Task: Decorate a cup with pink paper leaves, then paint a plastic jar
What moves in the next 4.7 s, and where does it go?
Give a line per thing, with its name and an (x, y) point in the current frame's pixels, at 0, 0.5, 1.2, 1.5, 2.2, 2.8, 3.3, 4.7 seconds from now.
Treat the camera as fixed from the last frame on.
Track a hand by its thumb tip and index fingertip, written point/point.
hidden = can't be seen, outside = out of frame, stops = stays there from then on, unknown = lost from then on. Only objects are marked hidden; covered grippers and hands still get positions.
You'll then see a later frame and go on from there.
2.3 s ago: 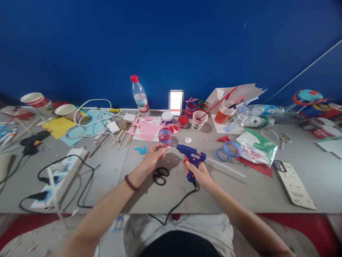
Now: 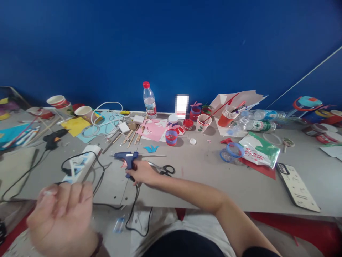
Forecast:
red and purple cup with pink leaves: (172, 137) (172, 137) (172, 137) (174, 137) (177, 139) (177, 139) (176, 140) (173, 145)
small white paper piece: hidden hidden (156, 160) (164, 154) hidden hidden (173, 137) (170, 142)
left hand: (54, 194)/(54, 201) (75, 181)/(69, 194) (156, 159)/(151, 163) (165, 154)/(160, 157) (175, 145)/(176, 143) (175, 145)/(177, 142) (167, 144)/(165, 139) (168, 142)/(167, 137)
right hand: (124, 174)/(129, 173) (126, 173)/(125, 166) (176, 136)/(172, 139) (179, 134)/(174, 138) (180, 133)/(178, 135) (181, 133)/(178, 136) (181, 133)/(179, 135) (178, 138)/(176, 140)

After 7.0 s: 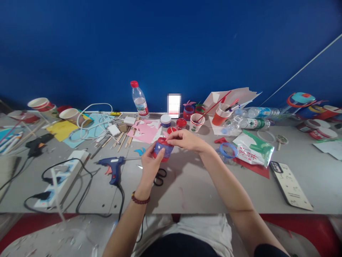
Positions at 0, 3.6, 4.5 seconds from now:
red and purple cup with pink leaves: (163, 149) (174, 143) (174, 143)
left hand: (164, 147)/(159, 141) (182, 192)/(187, 186) (172, 196)/(175, 195)

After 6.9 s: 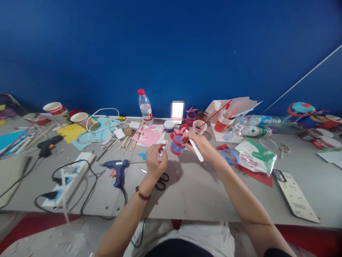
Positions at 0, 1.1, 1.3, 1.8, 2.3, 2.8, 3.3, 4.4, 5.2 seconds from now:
red and purple cup with pink leaves: (178, 145) (176, 153) (176, 153) (176, 152) (188, 139) (186, 148) (184, 150) (181, 150) (180, 151)
white marker with purple tip: (196, 149) (199, 151) (198, 151) (198, 151) (213, 140) (209, 146) (206, 148) (194, 152) (193, 153)
left hand: (164, 150)/(166, 145) (172, 154)/(172, 151) (171, 154)/(172, 151) (172, 154)/(172, 154) (183, 167)/(180, 172) (174, 154)/(171, 141) (169, 148)/(175, 153) (176, 155)/(175, 155) (174, 155)/(174, 155)
right hand: (183, 144)/(180, 143) (180, 150)/(179, 145) (179, 150)/(179, 146) (180, 149)/(180, 145) (196, 134)/(195, 130) (195, 140)/(190, 134) (191, 143)/(186, 136) (186, 145)/(180, 141) (185, 146)/(179, 143)

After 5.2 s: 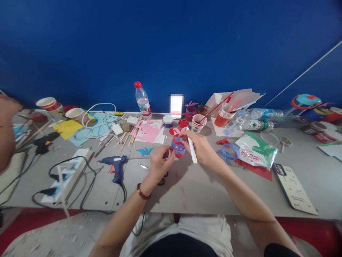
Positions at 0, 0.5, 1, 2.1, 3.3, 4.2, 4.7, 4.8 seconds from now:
white marker with purple tip: (192, 148) (199, 146) (206, 146) (201, 150) (196, 153) (198, 150) (210, 146) (210, 146)
left hand: (173, 151)/(173, 151) (161, 143)/(159, 145) (173, 151)/(167, 143) (169, 145)/(168, 143) (173, 151)/(173, 151) (169, 149)/(169, 150) (173, 155)/(172, 147) (174, 155)/(173, 149)
right hand: (184, 142)/(177, 138) (187, 139)/(183, 136) (191, 139)/(187, 134) (186, 144)/(181, 139) (186, 144)/(179, 139) (187, 142)/(181, 139) (193, 140)/(188, 133) (193, 140)/(188, 134)

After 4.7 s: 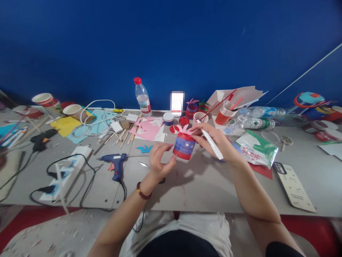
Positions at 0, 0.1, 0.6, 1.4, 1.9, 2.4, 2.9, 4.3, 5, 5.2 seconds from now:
red and purple cup with pink leaves: (184, 146) (184, 147) (183, 145) (182, 144) (180, 145) (178, 144) (175, 142) (183, 146) stops
white marker with purple tip: (212, 144) (213, 144) (212, 144) (205, 147) (202, 150) (201, 148) (191, 151) (197, 165) stops
left hand: (174, 153)/(173, 146) (175, 154)/(174, 147) (174, 154)/(175, 148) (175, 154)/(177, 150) (175, 152)/(174, 149) (179, 152)/(168, 141) (175, 147)/(164, 139) (173, 151)/(175, 150) stops
right hand: (194, 138)/(189, 131) (194, 138)/(189, 132) (193, 138)/(189, 132) (191, 139)/(187, 132) (189, 141)/(183, 137) (187, 142)/(184, 133) (180, 153)/(181, 142) (185, 160)/(188, 157) (185, 159)/(186, 156) (185, 159)/(187, 154)

